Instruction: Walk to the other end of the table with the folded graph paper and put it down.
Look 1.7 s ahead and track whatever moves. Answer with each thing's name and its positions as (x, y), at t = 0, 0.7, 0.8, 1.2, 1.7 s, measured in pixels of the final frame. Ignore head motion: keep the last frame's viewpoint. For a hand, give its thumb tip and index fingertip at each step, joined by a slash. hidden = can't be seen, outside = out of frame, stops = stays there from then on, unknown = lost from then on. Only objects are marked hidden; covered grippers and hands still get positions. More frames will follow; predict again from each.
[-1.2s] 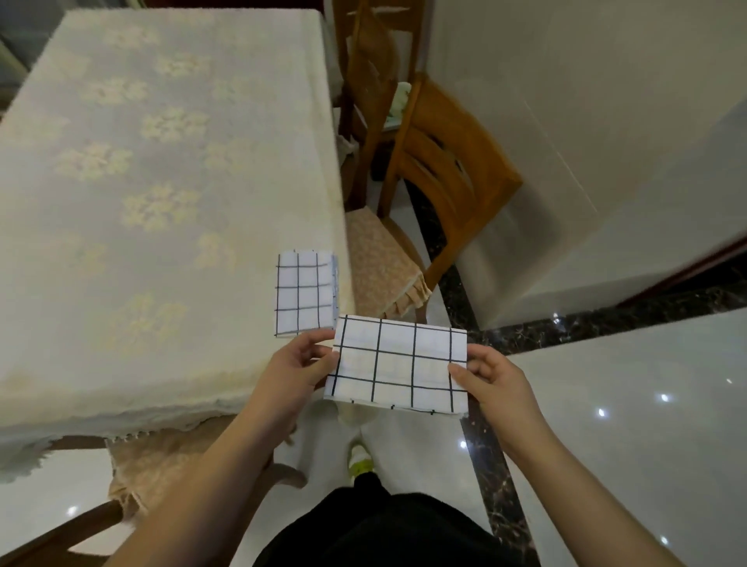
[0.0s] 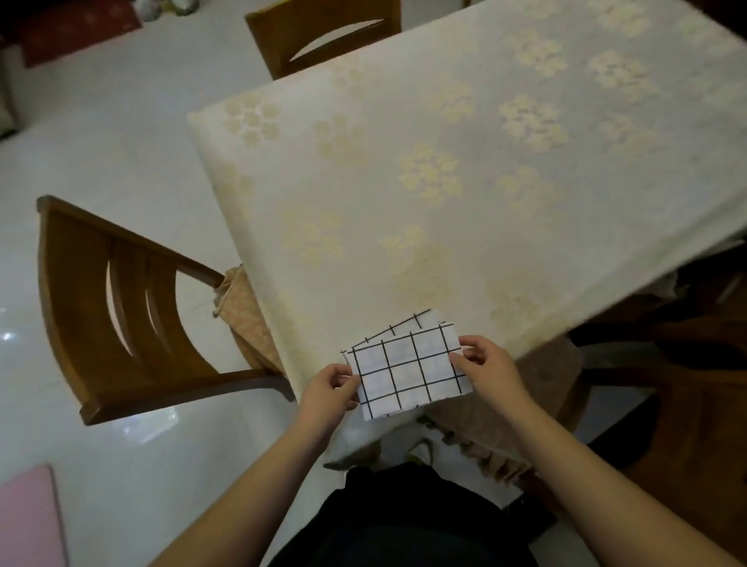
folded white grid-patterned paper: (407, 372) (397, 362) stops
left hand: (355, 376)/(355, 375) (347, 366)/(338, 362) (356, 363)/(348, 352) (387, 373)/(374, 341) (377, 387)/(348, 342)
right hand: (452, 353)/(455, 341) (439, 329)/(445, 318) (433, 330)/(436, 318) (401, 353)/(400, 332) (415, 354)/(424, 313)

